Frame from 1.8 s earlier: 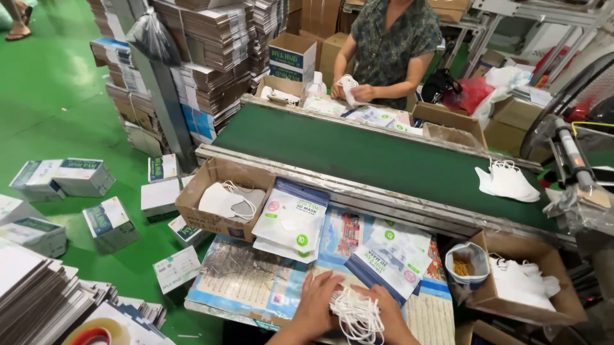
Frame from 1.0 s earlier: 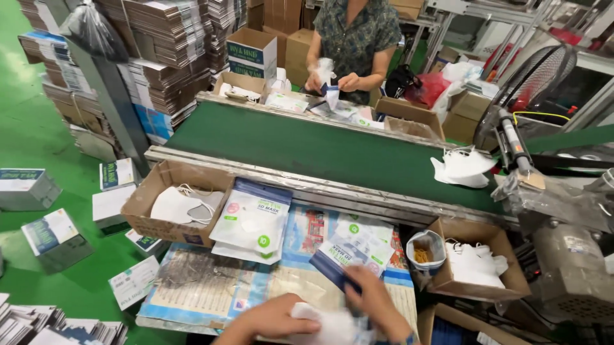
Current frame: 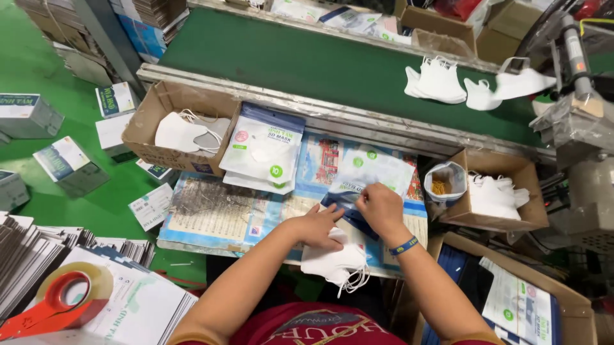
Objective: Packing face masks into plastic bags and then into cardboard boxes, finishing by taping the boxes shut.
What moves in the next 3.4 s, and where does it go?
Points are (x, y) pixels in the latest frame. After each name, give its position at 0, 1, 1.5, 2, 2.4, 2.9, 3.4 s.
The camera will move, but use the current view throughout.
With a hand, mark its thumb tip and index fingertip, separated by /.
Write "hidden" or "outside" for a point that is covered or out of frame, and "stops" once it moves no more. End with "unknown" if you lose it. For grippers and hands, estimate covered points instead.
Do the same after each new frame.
stack of white face masks: (336, 261) (319, 205) hidden hidden hidden hidden hidden
printed plastic mask bag: (368, 186) (364, 184) (340, 198) (338, 226) (337, 254) (342, 259) (265, 117)
stack of filled mask bags: (263, 149) (263, 149) (263, 149) (263, 149) (263, 149) (263, 149) (266, 127)
left hand: (339, 250)/(339, 220) (324, 200)/(329, 184) (313, 206)/(321, 195) (305, 267)/(305, 260) (328, 254)/(325, 227) (323, 257)/(315, 253) (259, 116)/(226, 90)
right hand: (359, 198)/(363, 197) (330, 202)/(332, 175) (312, 234)/(311, 201) (326, 264)/(320, 264) (340, 256)/(338, 251) (362, 246)/(357, 242) (289, 98)/(292, 95)

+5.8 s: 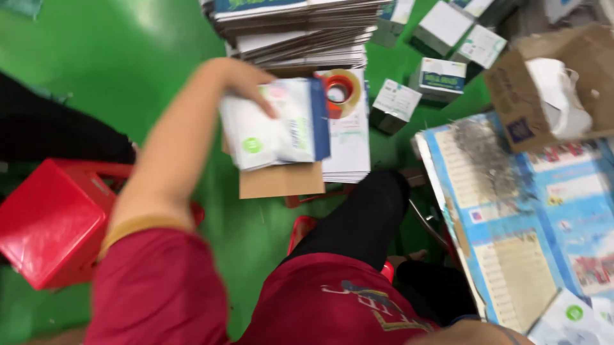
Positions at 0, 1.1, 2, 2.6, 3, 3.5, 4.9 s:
white printed cardboard box: (278, 168) (286, 107) (285, 117) (284, 115) (272, 126) (280, 134) (272, 117)
orange tape dispenser: (338, 93) (338, 93) (334, 86) (384, 75) (320, 117) (316, 121) (348, 122)
left hand: (269, 119)/(280, 104) (281, 177)/(290, 124) (251, 109)/(251, 91) (255, 105)/(256, 90) (250, 100)/(247, 83) (264, 100)/(271, 110) (247, 89)/(238, 66)
right hand: outside/(415, 320) (309, 98)/(300, 90) (329, 90)/(333, 87) (375, 63)/(377, 73) (301, 104)/(312, 115) (301, 109)/(315, 119) (327, 109)/(365, 122)

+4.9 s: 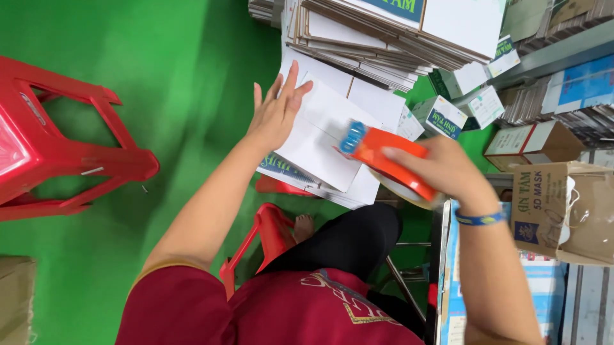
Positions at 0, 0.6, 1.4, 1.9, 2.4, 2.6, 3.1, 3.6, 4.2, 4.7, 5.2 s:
white printed cardboard box: (317, 136) (334, 132) (339, 132) (328, 140) (330, 178) (470, 147) (587, 2) (587, 2) hidden hidden hidden
orange tape dispenser: (391, 163) (403, 185) (443, 221) (395, 125) (452, 127) stops
white printed cardboard box: (413, 19) (413, 19) (413, 19) (413, 19) (413, 19) (413, 19) outside (451, 120) (389, 148) (360, 157) (372, 122)
left hand: (299, 97)/(293, 64) (306, 97)/(304, 66) (315, 112)/(319, 76) (308, 117)/(312, 87) (287, 134)/(302, 132) (409, 105)/(424, 63) (443, 51)/(460, 13) (493, 154)/(496, 142) (375, 192)/(388, 181) (375, 201)/(382, 198) (386, 220)/(417, 192)
right hand: (390, 155)/(416, 175) (397, 163)/(404, 186) (444, 216)/(436, 228) (388, 128)/(386, 125) (372, 191)/(375, 168) (506, 179)/(531, 157) (572, 112)/(574, 100) outside/(569, 160) (419, 156)/(418, 144) (396, 186)/(385, 180) (423, 128)/(429, 126)

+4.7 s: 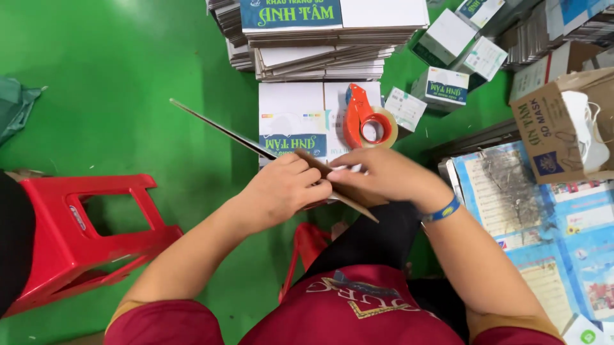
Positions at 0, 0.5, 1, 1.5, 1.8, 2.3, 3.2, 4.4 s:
orange tape dispenser: (367, 121) (367, 121) (367, 121) (367, 121) (367, 121) (367, 121) (373, 149) (323, 144)
white printed cardboard box: (288, 163) (302, 126) (281, 114) (294, 123) (290, 108) (287, 125) (289, 150) (305, 168)
left hand: (317, 196)/(321, 192) (315, 212)/(320, 181) (267, 160)/(232, 87) (288, 193)/(285, 164) (262, 147)/(223, 115) (255, 144)/(242, 111) (260, 143)/(264, 119) (244, 94)/(247, 101)
right hand: (334, 176)/(333, 173) (356, 113)/(364, 108) (333, 135)/(323, 102) (318, 112)/(321, 113) (308, 127)/(325, 112) (308, 150)/(306, 120) (401, 143)/(396, 143) (338, 142)/(349, 148)

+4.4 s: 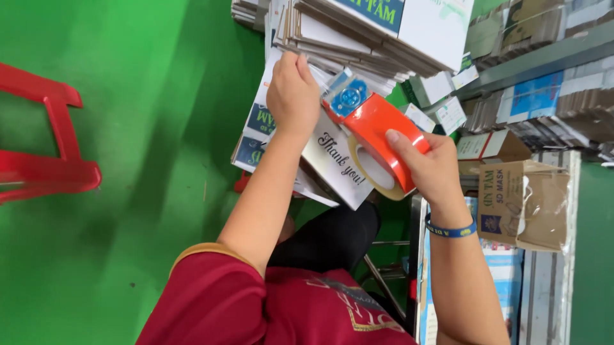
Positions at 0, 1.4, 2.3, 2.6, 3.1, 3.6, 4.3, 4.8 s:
orange tape dispenser: (376, 136) (382, 156) (471, 228) (440, 214) (420, 154) (373, 126) stops
white printed cardboard box: (331, 153) (331, 159) (355, 157) (355, 161) (327, 175) (332, 179) (326, 106) (317, 122)
left hand: (303, 57)/(300, 66) (346, 101)/(351, 68) (332, 123)/(346, 91) (338, 129)/(354, 100) (300, 151)/(309, 119) (306, 156)/(302, 113) (247, 109)/(250, 83) (330, 182)/(346, 151)
right hand: (393, 139)/(390, 148) (391, 139)/(406, 169) (489, 222)/(489, 224) (448, 182)/(446, 205) (447, 151)/(443, 157) (439, 152)/(425, 136) (442, 162)/(427, 116) (335, 98)/(353, 61)

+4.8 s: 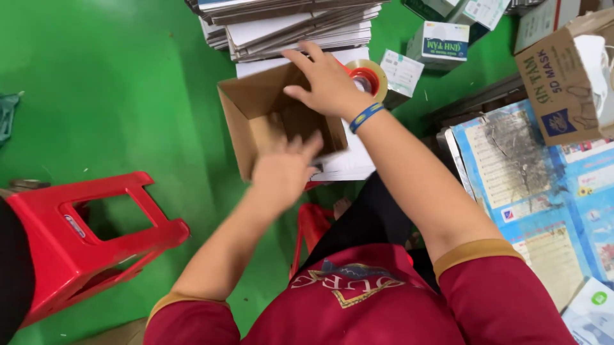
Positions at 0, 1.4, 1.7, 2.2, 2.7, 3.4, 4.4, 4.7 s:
white printed cardboard box: (283, 117) hidden hidden (315, 127) stops
stack of white face masks: hidden outside outside outside (551, 243) (592, 232) outside outside
printed plastic mask bag: (592, 314) (592, 314) (592, 314) (592, 314) (592, 314) outside outside outside
left hand: (313, 172)/(316, 136) outside outside (595, 235)/outside (532, 229)/(557, 215) (592, 228)/(584, 206) outside/(534, 342) outside/(532, 338)
right hand: (282, 90)/(279, 45) outside outside outside (533, 242)/(556, 230) outside outside outside

